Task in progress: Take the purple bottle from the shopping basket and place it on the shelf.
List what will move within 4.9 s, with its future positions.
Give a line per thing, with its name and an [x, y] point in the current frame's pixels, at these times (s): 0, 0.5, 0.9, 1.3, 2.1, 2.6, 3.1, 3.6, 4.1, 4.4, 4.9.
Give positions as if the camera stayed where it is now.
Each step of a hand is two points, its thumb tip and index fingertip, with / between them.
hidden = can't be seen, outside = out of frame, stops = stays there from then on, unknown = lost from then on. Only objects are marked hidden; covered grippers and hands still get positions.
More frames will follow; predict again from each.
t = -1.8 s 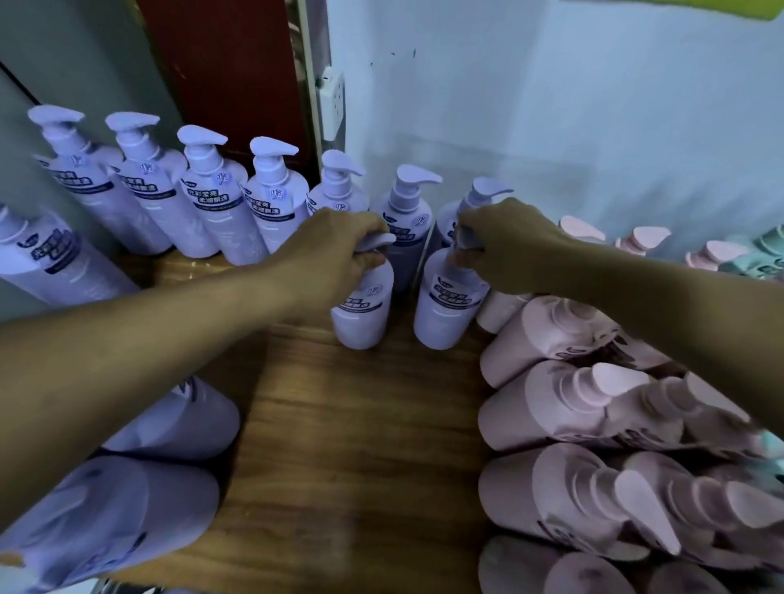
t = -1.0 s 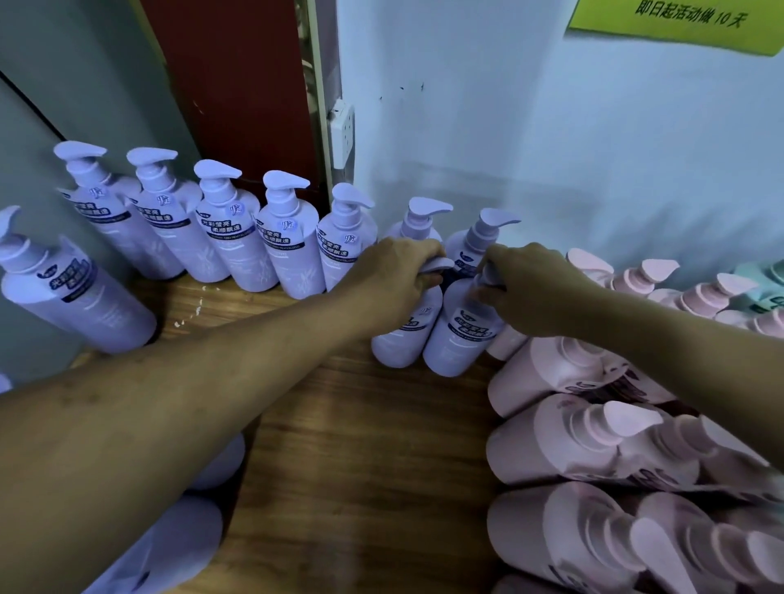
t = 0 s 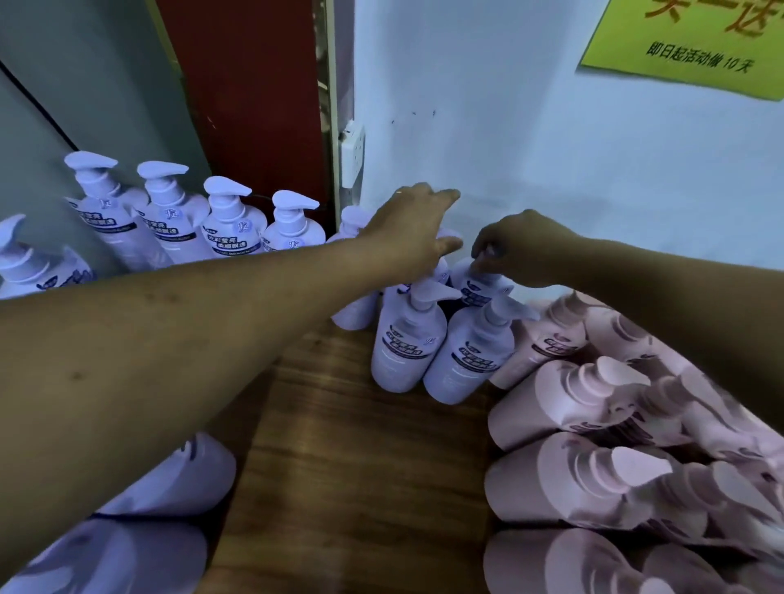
purple pump bottle: [423, 272] [433, 256] [431, 256] [433, 259] [437, 267] [420, 277] stops
purple pump bottle: [480, 284] [474, 274] [490, 272] [490, 268] [483, 278] [480, 286] stops
purple pump bottle: [355, 288] [355, 288] [355, 288] [355, 288] [355, 288] [355, 288] [348, 276] [362, 268] stops
purple pump bottle: [294, 230] [294, 230] [294, 230] [294, 230] [294, 230] [294, 230] [295, 264] [309, 259] stops
left hand: [455, 234]/[447, 200] [435, 216]/[431, 229] [437, 216]/[423, 224] [445, 211]/[429, 222] [457, 230]/[449, 229] [358, 163]/[374, 158] [303, 218]/[304, 199] [331, 198]/[323, 187] stops
right hand: [469, 261]/[472, 248] [466, 236]/[473, 229] [492, 225]/[500, 222] [491, 222]/[497, 216] [475, 251]/[482, 241] [456, 202]/[453, 204] [333, 239]/[335, 223] [351, 228]/[359, 217] [350, 224]/[355, 213] [352, 228]/[353, 218] [355, 231]/[360, 223]

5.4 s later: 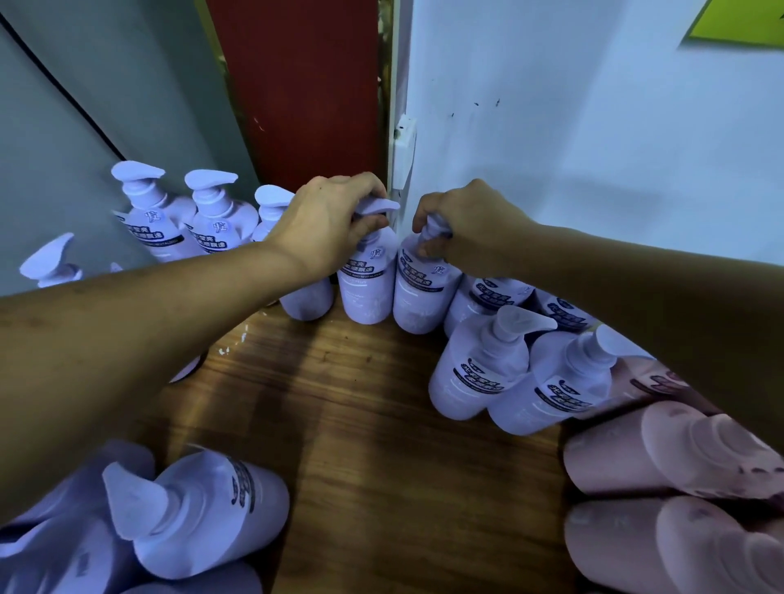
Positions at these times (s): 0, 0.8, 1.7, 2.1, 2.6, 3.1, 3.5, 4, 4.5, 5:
purple pump bottle: [300, 284] [277, 269] [292, 258] [292, 258] [293, 259] [296, 260] [297, 261] [298, 262] [300, 261] [304, 255]
purple pump bottle: [220, 222] [224, 254] [244, 243] stops
purple pump bottle: [156, 223] [156, 223] [156, 223] [155, 244] [170, 243] [182, 239] [185, 242] [190, 240] [188, 244] [181, 236]
left hand: [386, 215]/[379, 195] [225, 198]/[213, 174] [243, 179]/[244, 171] [157, 166]/[173, 154] [159, 171]/[166, 167] [170, 164]/[179, 157] [154, 168]/[162, 156] [170, 162]/[174, 157] [168, 178]/[166, 133] [378, 256]/[387, 237]
right hand: [420, 245]/[433, 237] [261, 212]/[259, 203] [276, 205]/[276, 202] [277, 210]/[277, 202] [274, 212]/[274, 203] [278, 214]/[278, 205] [277, 214]/[277, 203] [276, 214]/[278, 203] [279, 213]/[280, 202] [540, 235]/[527, 255]

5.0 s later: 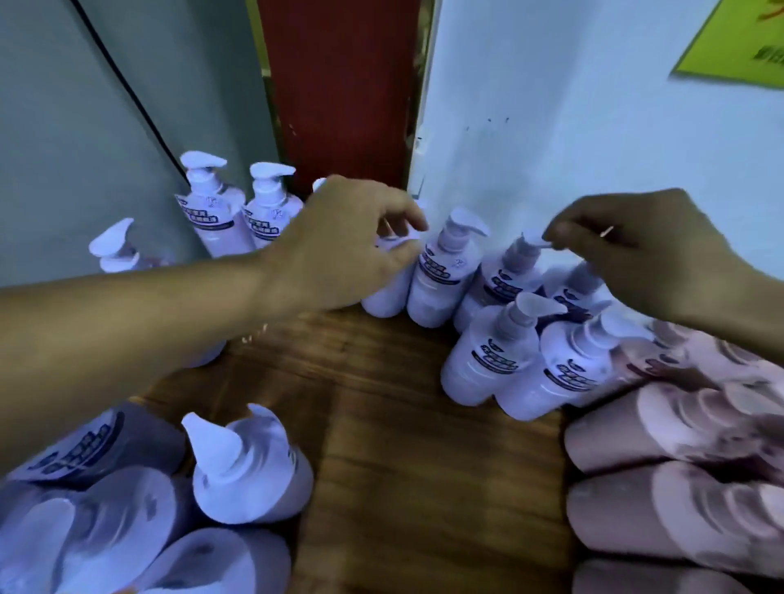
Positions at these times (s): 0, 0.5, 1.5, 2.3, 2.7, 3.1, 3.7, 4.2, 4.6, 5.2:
purple pump bottle: [490, 353] [495, 365] [522, 348] [395, 360] [377, 367] [366, 362] [379, 338] [499, 347] [521, 348] [522, 353]
purple pump bottle: [559, 370] [559, 374] [577, 367] stops
left hand: [421, 241]/[428, 226] [544, 320]/[542, 297] [553, 309]/[553, 277] [363, 348]/[356, 316] [317, 359]/[323, 329] [315, 371]/[335, 328] [334, 322]/[351, 304] [526, 317]/[512, 299] [543, 317]/[532, 295] [548, 316]/[538, 273]
right hand: [559, 227]/[546, 245] [589, 333]/[571, 313] [607, 338]/[601, 325] [465, 396]/[464, 344] [483, 441]/[481, 416] [382, 394]/[375, 331] [374, 364]/[395, 302] [462, 365]/[495, 359] [474, 366]/[504, 368] [476, 385]/[468, 391]

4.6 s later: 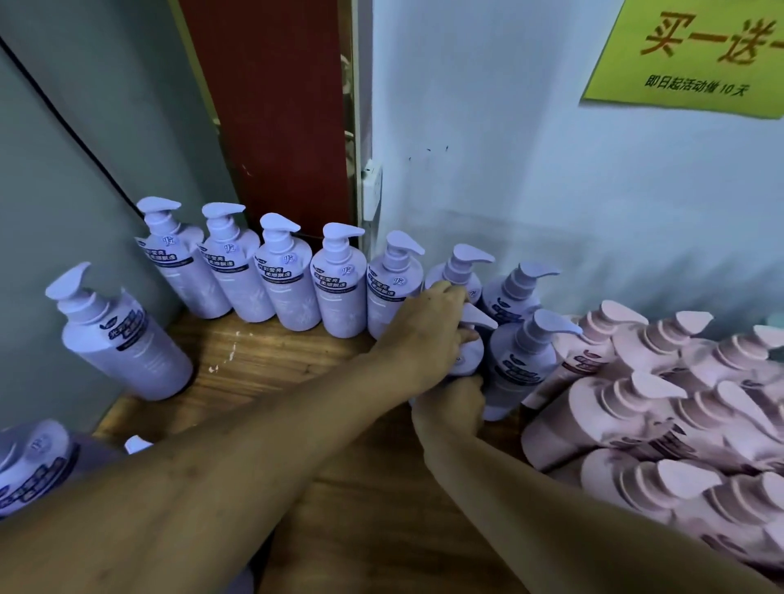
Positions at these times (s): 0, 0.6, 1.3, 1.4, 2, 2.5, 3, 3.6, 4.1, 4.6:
purple pump bottle: [462, 355] [460, 358] [435, 369] stops
purple pump bottle: [125, 343] [125, 343] [103, 361] [97, 356] [109, 351] [137, 361] [256, 358] [299, 358] [292, 360] [290, 360]
purple pump bottle: [138, 445] [138, 445] [138, 445] [143, 506] [192, 486] [210, 508] [314, 382] [347, 373] [350, 369] [373, 354]
left hand: [473, 325]/[464, 305] [473, 323]/[465, 285] [100, 316]/[112, 287] [78, 307]/[68, 265] [93, 287]/[83, 291] [155, 312]/[131, 307] [272, 301]/[249, 298] [326, 300]/[308, 290] stops
right hand: [426, 376]/[456, 377] [427, 394]/[422, 400] [153, 445]/[138, 451] [109, 507]/[134, 451] [210, 446]/[183, 410] [198, 497]/[207, 460] [324, 361]/[309, 353] [360, 339]/[340, 328] [358, 320]/[368, 308] [390, 315]/[405, 308]

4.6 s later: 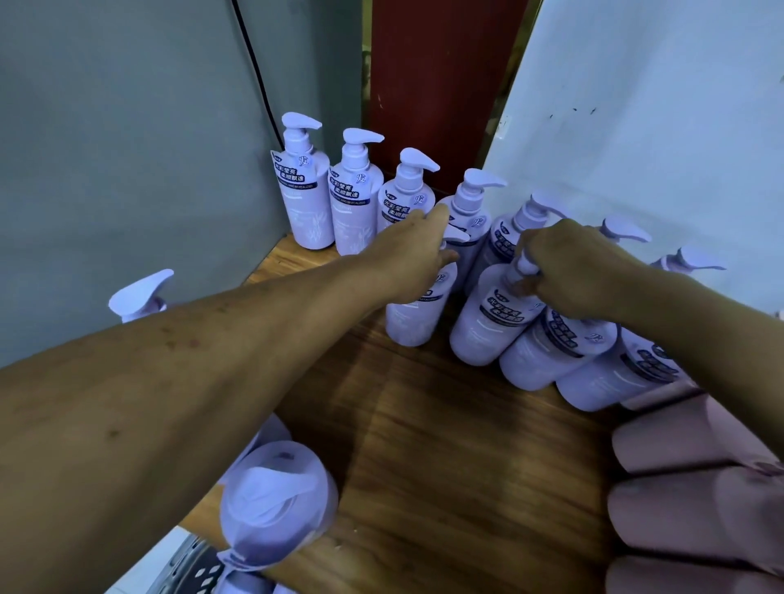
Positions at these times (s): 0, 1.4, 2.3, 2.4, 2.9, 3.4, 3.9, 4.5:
purple pump bottle: [420, 300] [448, 291] [418, 289] stops
purple pump bottle: [496, 314] [502, 312] [468, 324] stops
purple pump bottle: [141, 298] [141, 298] [151, 346] [154, 347] [162, 353] [170, 367] [205, 320] [300, 257]
purple pump bottle: [263, 438] [263, 438] [263, 438] [247, 427] [253, 425] [351, 324] [374, 289] [385, 280]
left hand: [455, 249]/[441, 234] [491, 239]/[468, 218] [188, 295]/[196, 263] [179, 301]/[157, 297] [189, 296]/[125, 307] [186, 294]/[146, 301] [218, 255]/[192, 259] [312, 200]/[315, 193]
right hand: [522, 277]/[539, 272] [513, 270]/[530, 260] [103, 449]/[144, 395] [113, 459]/[122, 386] [174, 404]/[161, 379] [321, 294]/[299, 294] [356, 256]/[359, 233] [383, 235]/[367, 226]

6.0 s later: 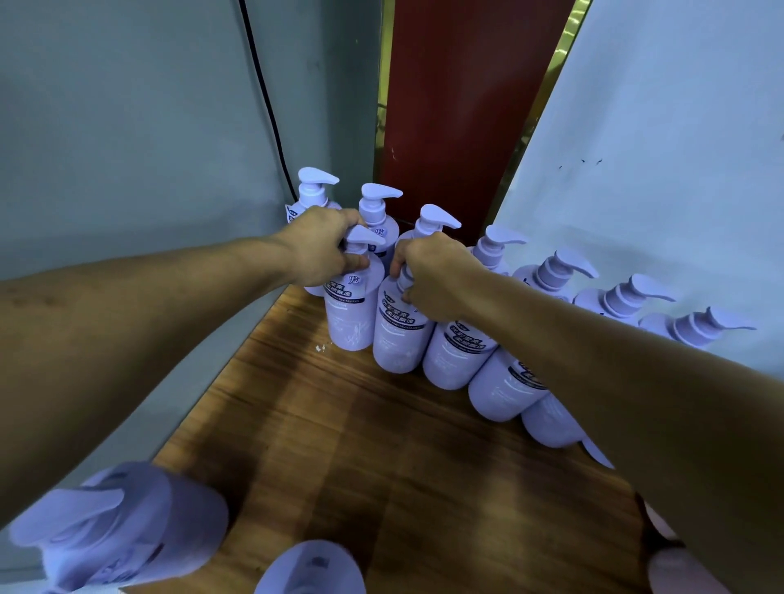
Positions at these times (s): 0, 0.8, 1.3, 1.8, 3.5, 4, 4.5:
purple pump bottle: [135, 524] [135, 524] [144, 531] [156, 529] [212, 389] [247, 339] [264, 329]
purple pump bottle: [311, 572] [311, 572] [323, 551] [333, 534] [304, 281] [309, 280] [315, 279]
left hand: [366, 261]/[358, 240] [250, 341]/[263, 338] [115, 537]/[128, 498] [129, 494]/[119, 508] [192, 332]/[207, 325] [239, 273]/[235, 280] [264, 270]/[266, 256]
right hand: [411, 280]/[397, 266] [356, 264]/[369, 251] unknown

